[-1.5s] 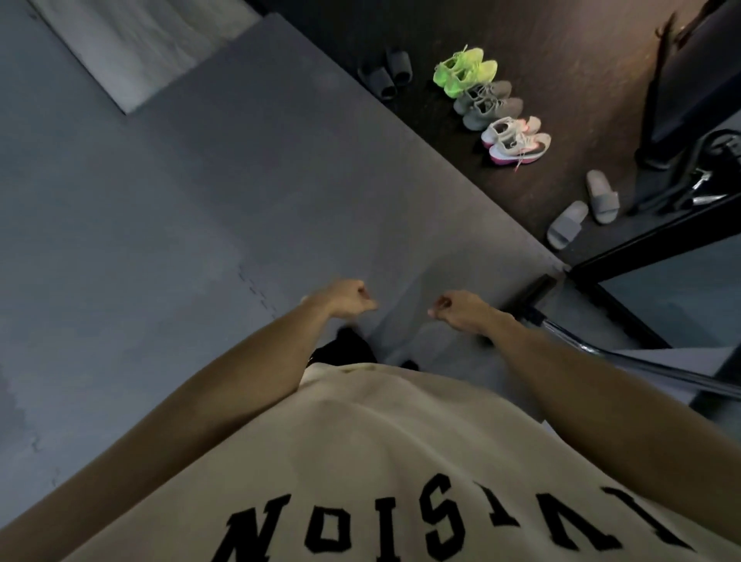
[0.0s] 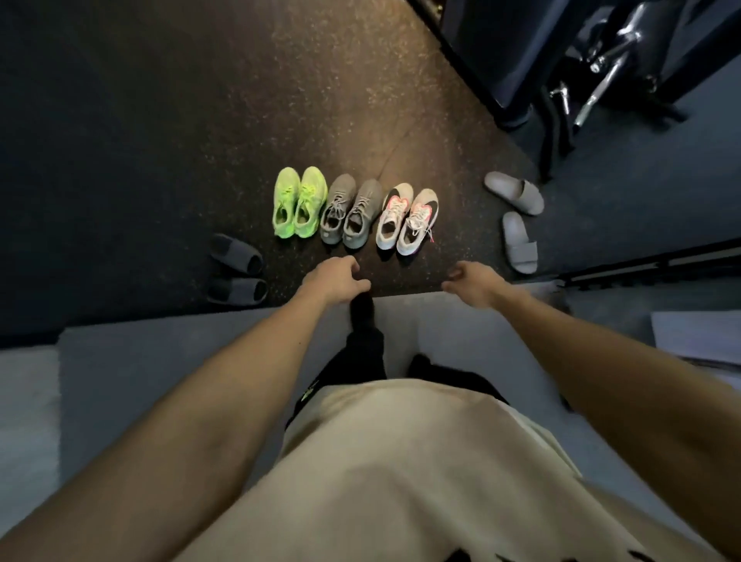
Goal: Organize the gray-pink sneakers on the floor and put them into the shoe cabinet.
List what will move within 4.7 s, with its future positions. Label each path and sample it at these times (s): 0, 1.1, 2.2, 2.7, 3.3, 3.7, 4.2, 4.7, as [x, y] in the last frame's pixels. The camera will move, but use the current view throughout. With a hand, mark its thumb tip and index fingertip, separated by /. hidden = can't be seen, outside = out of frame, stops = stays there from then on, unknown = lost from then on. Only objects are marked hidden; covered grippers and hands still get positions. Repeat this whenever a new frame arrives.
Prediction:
gray-pink sneaker: [394, 216] [394, 213] [406, 161] [437, 161] [543, 353] outside outside outside
gray-pink sneaker: [418, 221] [418, 219] [458, 178] [496, 190] [562, 435] outside outside outside
left hand: [372, 279]/[356, 266] [385, 244]/[388, 240] [401, 227]/[399, 220] [417, 235]/[416, 229] [461, 390]/[466, 384] outside outside outside
right hand: [440, 281]/[449, 276] [400, 246]/[403, 241] [426, 238]/[433, 236] [441, 255]/[450, 258] [458, 438]/[460, 448] outside outside outside

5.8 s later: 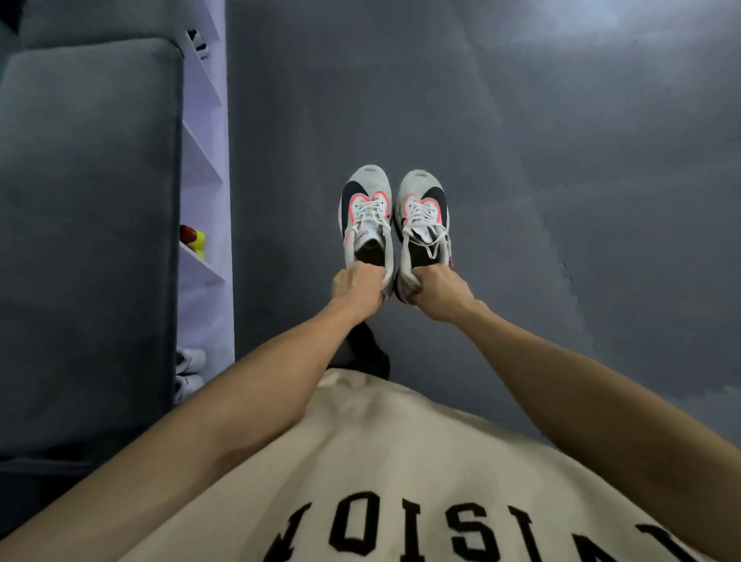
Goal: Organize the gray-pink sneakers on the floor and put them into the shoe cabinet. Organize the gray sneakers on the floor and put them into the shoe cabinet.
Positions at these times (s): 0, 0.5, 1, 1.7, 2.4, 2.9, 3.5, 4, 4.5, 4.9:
gray-pink sneaker: [367, 222] [272, 104] [226, 165] [226, 281] [185, 316] [174, 318] [187, 317] stops
gray-pink sneaker: [423, 226] [313, 76] [236, 117] [226, 250] [188, 293] [176, 296] [188, 293] stops
left hand: [377, 283]/[375, 279] [311, 157]/[311, 158] [291, 172]/[285, 180] [269, 271]/[265, 276] [212, 311]/[202, 312] [206, 314]/[178, 317] [258, 255]/[238, 270] [279, 193]/[265, 220] [290, 229]/[289, 261] [321, 343]/[322, 380]
right hand: [411, 287]/[417, 288] [336, 143]/[344, 140] [292, 150]/[293, 142] [265, 257]/[265, 255] [213, 300]/[209, 300] [211, 303]/[182, 299] [252, 239]/[229, 242] [275, 177]/[255, 185] [274, 201]/[255, 217] [286, 317]/[266, 334]

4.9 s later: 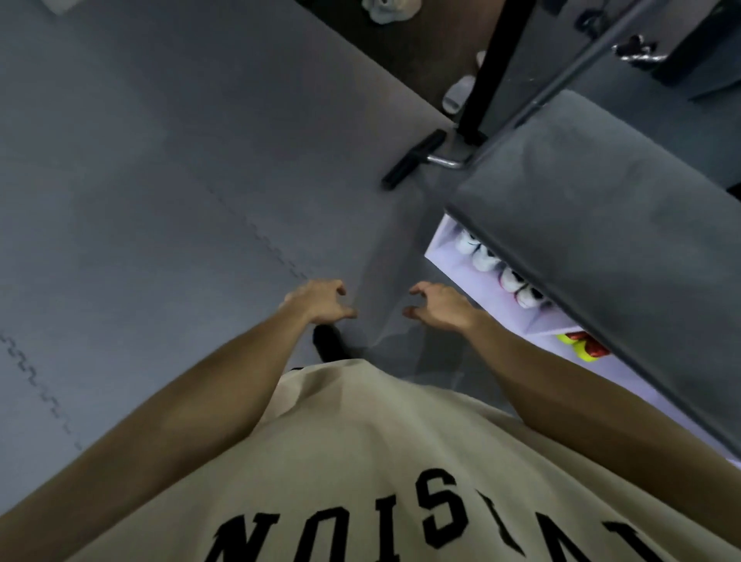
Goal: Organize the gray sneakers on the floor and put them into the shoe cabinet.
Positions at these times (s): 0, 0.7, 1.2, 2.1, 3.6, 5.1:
gray sneaker: [394, 9] [394, 9] [394, 9] [394, 9] [398, 5] outside
left hand: [359, 312]/[343, 291] [258, 139]/[251, 138] [233, 26]/[230, 36] outside outside outside
right hand: [403, 311]/[411, 291] [297, 136]/[312, 134] [279, 18]/[291, 25] outside outside/[378, 3] outside

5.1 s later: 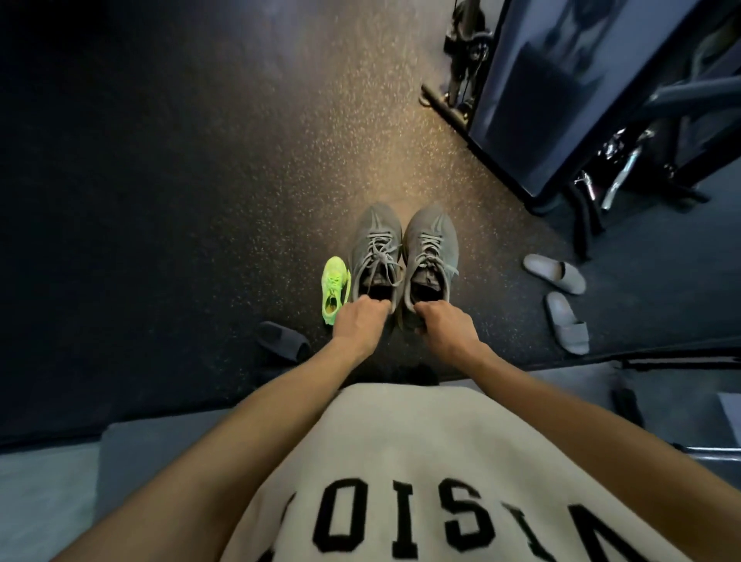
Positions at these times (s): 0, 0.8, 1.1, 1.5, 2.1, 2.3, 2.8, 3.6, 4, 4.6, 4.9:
gray sneaker: [377, 260] [526, 396] outside outside outside outside hidden hidden hidden hidden hidden
gray sneaker: [431, 262] [573, 460] outside outside outside hidden hidden hidden hidden hidden hidden
left hand: [375, 308]/[383, 307] [476, 421]/[487, 425] [565, 561]/outside outside outside outside outside unknown
right hand: [422, 325]/[416, 319] [506, 496]/[504, 493] outside outside outside outside outside unknown

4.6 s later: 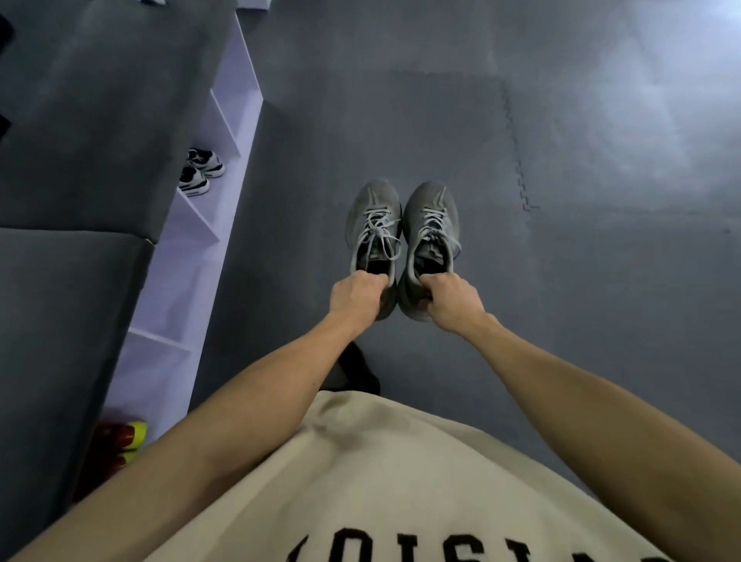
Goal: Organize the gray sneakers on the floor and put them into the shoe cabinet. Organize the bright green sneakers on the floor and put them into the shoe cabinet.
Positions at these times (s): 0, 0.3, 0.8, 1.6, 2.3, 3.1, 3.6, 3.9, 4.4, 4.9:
gray sneaker: [375, 236] [310, 119] [216, 122] [185, 249] [171, 300] [153, 294] [153, 294] [153, 294] [153, 294] hidden
gray sneaker: [431, 239] [357, 116] [239, 93] [191, 229] [175, 282] [159, 273] [159, 273] [159, 273] [159, 273] hidden
left hand: [370, 287]/[376, 284] [328, 205]/[336, 202] [273, 197]/[270, 197] [232, 275]/[230, 278] [188, 312]/[183, 313] [197, 308]/[171, 310] [226, 244]/[213, 264] [245, 215]/[234, 239] [245, 252]/[249, 283] [262, 451]/[277, 485]
right hand: [430, 293]/[424, 291] [383, 201]/[381, 195] [295, 168]/[293, 165] [237, 254]/[235, 254] [192, 293]/[186, 294] [194, 290]/[167, 285] [220, 228]/[206, 230] [247, 198]/[239, 204] [235, 228]/[225, 239] [223, 416]/[213, 428]

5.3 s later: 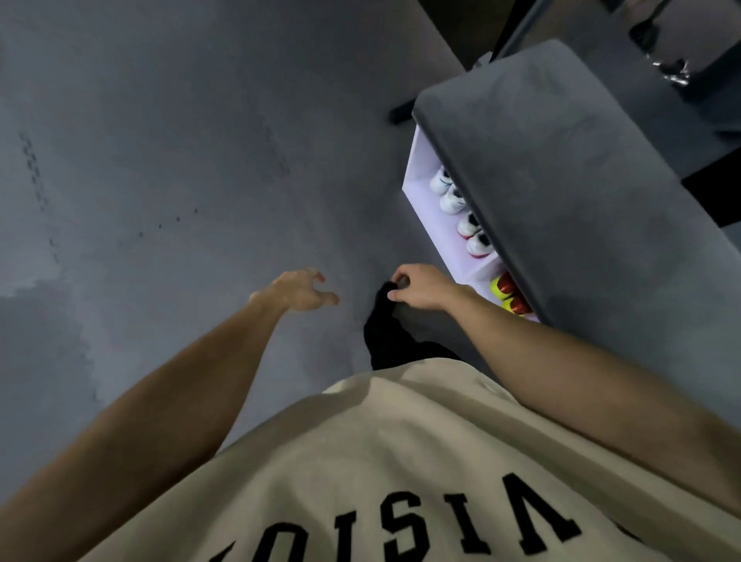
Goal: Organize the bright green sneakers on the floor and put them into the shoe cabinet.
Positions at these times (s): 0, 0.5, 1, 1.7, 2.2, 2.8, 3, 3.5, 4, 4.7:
left hand: [341, 297]/[323, 279] [302, 128]/[288, 129] outside outside outside outside outside outside outside outside
right hand: [388, 295]/[393, 282] [342, 114]/[347, 111] outside outside outside outside outside outside outside outside

